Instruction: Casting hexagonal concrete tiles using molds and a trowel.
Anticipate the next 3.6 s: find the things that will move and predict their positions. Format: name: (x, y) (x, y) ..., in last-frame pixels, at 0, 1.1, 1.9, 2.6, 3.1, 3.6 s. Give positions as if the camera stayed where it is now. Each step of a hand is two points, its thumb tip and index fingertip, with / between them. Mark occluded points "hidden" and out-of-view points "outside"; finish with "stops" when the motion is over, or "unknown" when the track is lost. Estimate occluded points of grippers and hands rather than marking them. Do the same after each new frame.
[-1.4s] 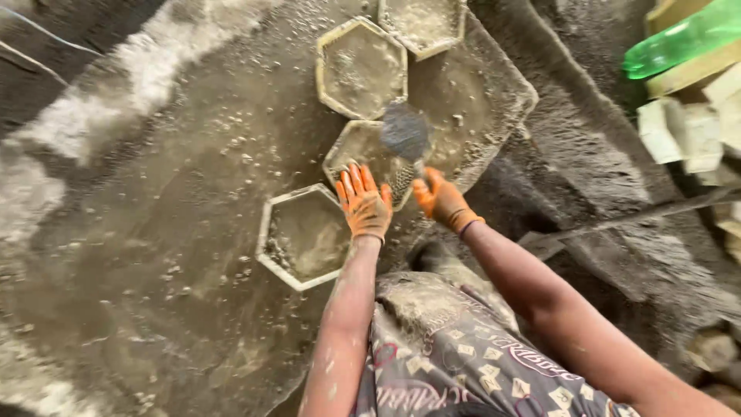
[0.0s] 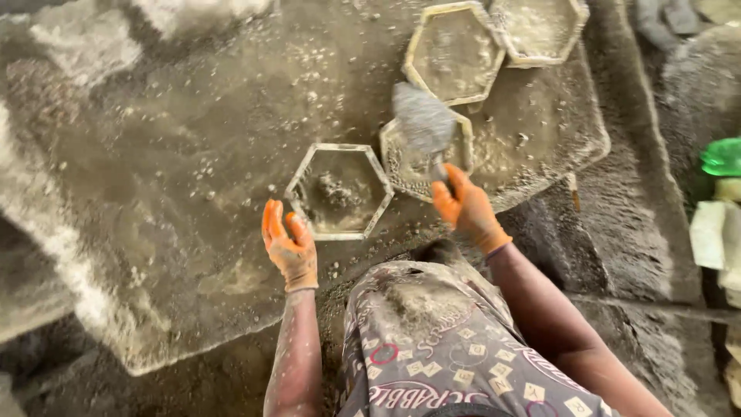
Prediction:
metal trowel: (427, 130) (422, 169) (328, 211) (446, 165) (503, 145) (496, 154)
white hexagonal mold with wet concrete: (339, 191) (341, 190) (317, 189) (304, 180) (263, 152) (249, 137)
left hand: (295, 215)/(282, 203) (417, 172)/(407, 148) (282, 219)/(270, 213) (274, 206)/(268, 209) (265, 203)/(262, 212) (345, 197)/(334, 192)
right hand: (433, 187)/(436, 169) (432, 216)/(422, 212) (354, 235)/(356, 229) (457, 199)/(457, 198) (496, 182)/(488, 182) (496, 188)/(485, 187)

